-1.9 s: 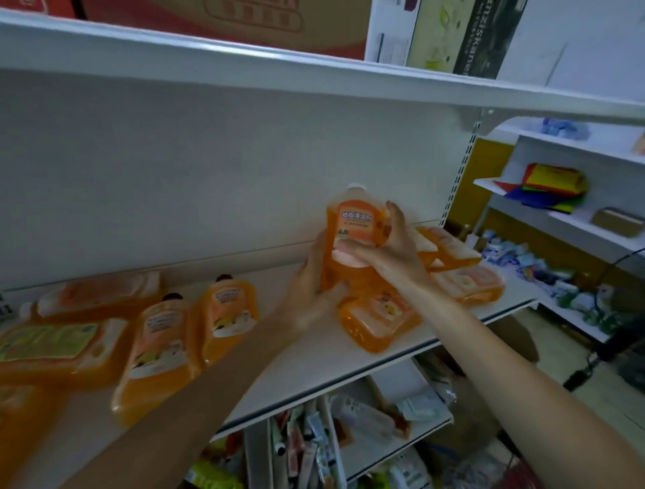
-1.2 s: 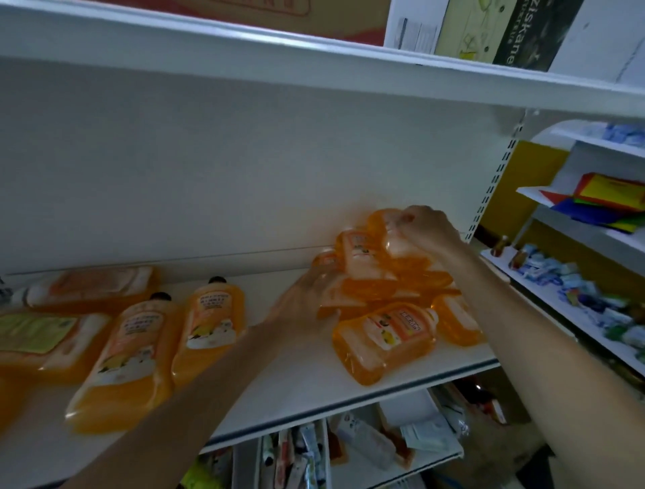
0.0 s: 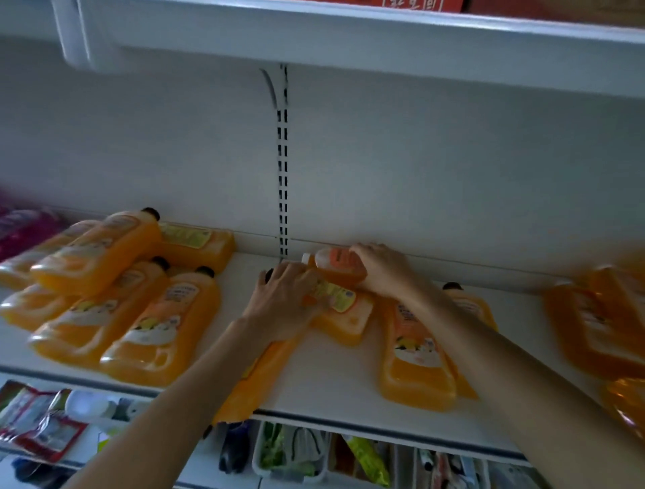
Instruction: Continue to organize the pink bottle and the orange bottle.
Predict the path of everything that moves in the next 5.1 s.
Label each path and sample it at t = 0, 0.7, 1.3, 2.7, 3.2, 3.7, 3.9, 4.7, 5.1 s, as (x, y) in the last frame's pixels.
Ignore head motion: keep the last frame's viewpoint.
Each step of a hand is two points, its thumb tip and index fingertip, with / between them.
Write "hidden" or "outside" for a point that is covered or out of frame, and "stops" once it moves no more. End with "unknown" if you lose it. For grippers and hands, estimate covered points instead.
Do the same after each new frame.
orange bottle with white cap: (338, 264) (351, 229) (485, 274) (547, 328) (535, 324) stops
orange bottle with black cap: (257, 373) (257, 373) (257, 373) (257, 373) (257, 373) (255, 327) (267, 315) (268, 298) (271, 304)
orange bottle with black cap: (338, 308) (338, 308) (338, 308) (338, 308) (305, 294) (310, 298) stops
left hand: (333, 300)/(327, 270) (352, 279)/(325, 224) (491, 313)/(453, 249) (488, 327)/(486, 319) (273, 307)/(278, 308) (210, 289)/(217, 296) (211, 295)/(224, 288) (243, 345)/(230, 258) (243, 329)/(233, 257)
right hand: (346, 280)/(350, 249) (355, 220)/(345, 219) (450, 283)/(539, 229) (528, 299)/(524, 288) (297, 308)/(289, 276) (217, 374)/(210, 303) (222, 367)/(222, 293) (227, 266)/(247, 290) (227, 317)/(284, 247)

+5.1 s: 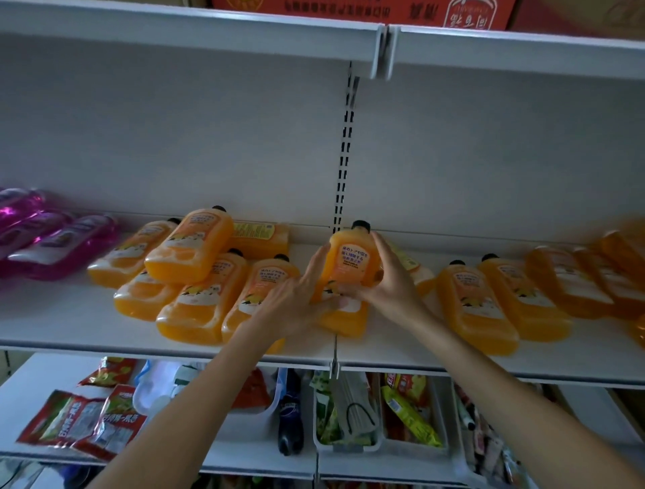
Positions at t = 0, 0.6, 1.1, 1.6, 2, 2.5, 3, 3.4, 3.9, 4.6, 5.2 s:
orange bottle with black cap: (350, 280) (333, 287) (321, 306) stops
orange bottle with black cap: (409, 272) (409, 272) (409, 272) (409, 272) (409, 272) (409, 272) (409, 272) (409, 272) (409, 272) (399, 250) (387, 248)
orange bottle with black cap: (257, 238) (257, 238) (257, 238) (251, 232) (253, 237) (290, 215) (330, 220) (385, 255) (377, 284) (390, 306) (390, 306)
left hand: (347, 296)/(327, 238) (355, 323)/(332, 246) (331, 283)/(323, 264) (225, 273)/(220, 258) (227, 267)/(200, 232) (227, 267)/(209, 237) (343, 252)/(303, 207) (384, 293)/(359, 230) (365, 294)/(341, 242) (377, 326)/(370, 276) (372, 286)/(367, 279)
right hand: (334, 287)/(365, 228) (325, 275)/(338, 237) (324, 250)/(328, 234) (252, 245)/(251, 219) (261, 237)/(254, 224) (300, 230)/(304, 207) (343, 222)/(341, 187) (373, 264)/(398, 202) (371, 283)/(371, 234) (399, 264)/(406, 239) (403, 262)/(396, 234)

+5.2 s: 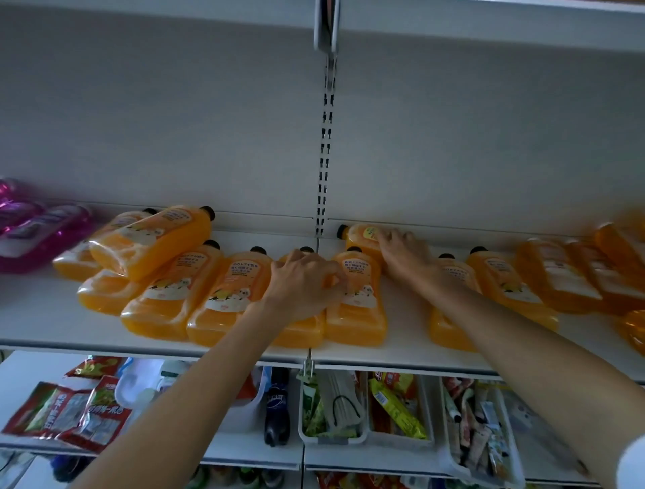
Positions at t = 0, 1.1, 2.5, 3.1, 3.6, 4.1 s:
orange bottle with black cap: (371, 240) (374, 225) (410, 289) (405, 280) stops
orange bottle with black cap: (355, 297) (355, 297) (354, 293) (355, 268) stops
orange bottle with black cap: (456, 302) (456, 302) (456, 302) (460, 290) (466, 292) (466, 292)
orange bottle with black cap: (509, 287) (509, 287) (509, 287) (509, 287) (495, 287) (432, 254)
left hand: (349, 280)/(346, 273) (391, 292)/(351, 199) (394, 332)/(391, 274) (388, 301)/(373, 257) (388, 306)/(389, 267) (391, 314)/(398, 272)
right hand: (387, 255)/(380, 226) (365, 245)/(402, 170) (412, 258)/(425, 251) (426, 264)/(433, 262) (479, 279)/(497, 260) (433, 250)/(447, 232)

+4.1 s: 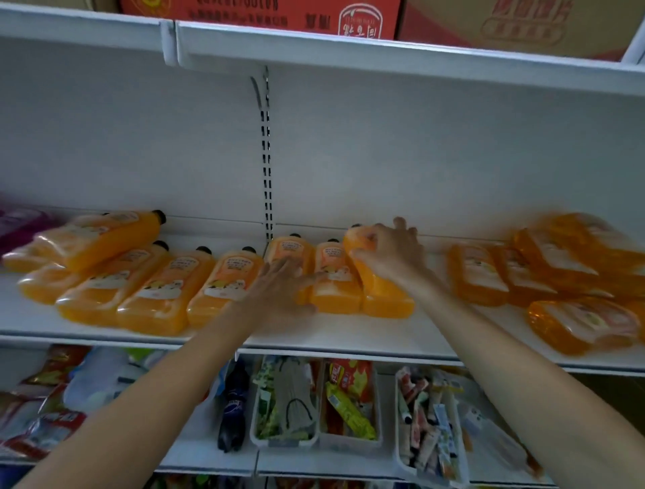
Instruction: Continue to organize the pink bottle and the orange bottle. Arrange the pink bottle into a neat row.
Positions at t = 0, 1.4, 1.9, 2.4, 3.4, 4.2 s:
left hand: (315, 304)/(325, 268) outside outside outside outside outside
right hand: (352, 246)/(369, 232) outside outside outside outside outside

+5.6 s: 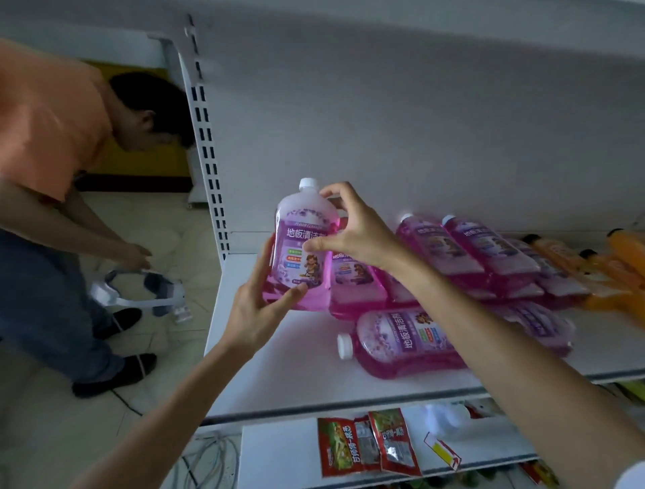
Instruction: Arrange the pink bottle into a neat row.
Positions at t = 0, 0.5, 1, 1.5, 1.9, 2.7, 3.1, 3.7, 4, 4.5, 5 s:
pink bottle with white cap: (302, 247) (281, 258) (261, 251) (250, 226) (248, 223) (256, 212) stops
pink bottle with white cap: (355, 279) (355, 279) (355, 279) (355, 279) (355, 279) (348, 277) (349, 254) (335, 261) (328, 264) (277, 263) (243, 245)
left hand: (304, 286)/(274, 232) (285, 298)/(255, 243) (260, 297)/(232, 244) (256, 311)/(254, 305) (271, 307)/(263, 290) (348, 303)/(329, 291) (331, 307)/(304, 249) (325, 300)/(296, 249) (314, 309)/(293, 251) (261, 322)/(255, 302) (268, 334)/(268, 321)
right hand: (301, 246)/(319, 197) (278, 264)/(296, 214) (264, 262)/(277, 211) (253, 240)/(263, 194) (244, 232)/(262, 187) (332, 251)/(341, 245) (328, 254)/(346, 223) (319, 267)/(332, 192) (321, 276)/(336, 200) (278, 276)/(287, 206) (250, 257)/(250, 188)

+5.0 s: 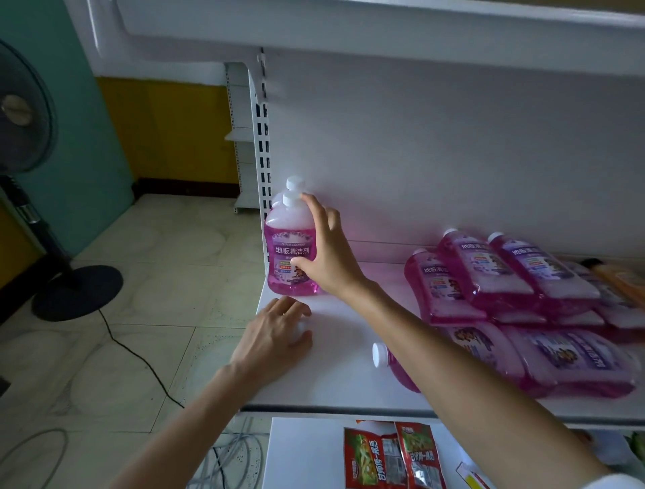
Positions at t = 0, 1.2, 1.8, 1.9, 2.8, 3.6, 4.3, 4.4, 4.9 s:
pink bottle with white cap: (448, 355) (454, 356) (394, 312) (388, 309) (391, 289) (372, 261) (346, 229) (346, 230) (351, 230)
left hand: (307, 333)/(307, 321) (406, 361)/(387, 331) (394, 335)/(353, 277) (399, 343)/(348, 274) (382, 344)/(358, 272) (352, 343)/(335, 314) (350, 340)/(337, 311) (350, 340)/(337, 311) (421, 304)/(414, 292)
right hand: (295, 260)/(300, 196) (405, 347)/(396, 323) (382, 267)/(386, 258) (377, 274)/(380, 259) (390, 315)/(392, 235) (369, 276)/(382, 218) (357, 246)/(358, 198) (355, 246)/(357, 197) (474, 237)/(474, 218)

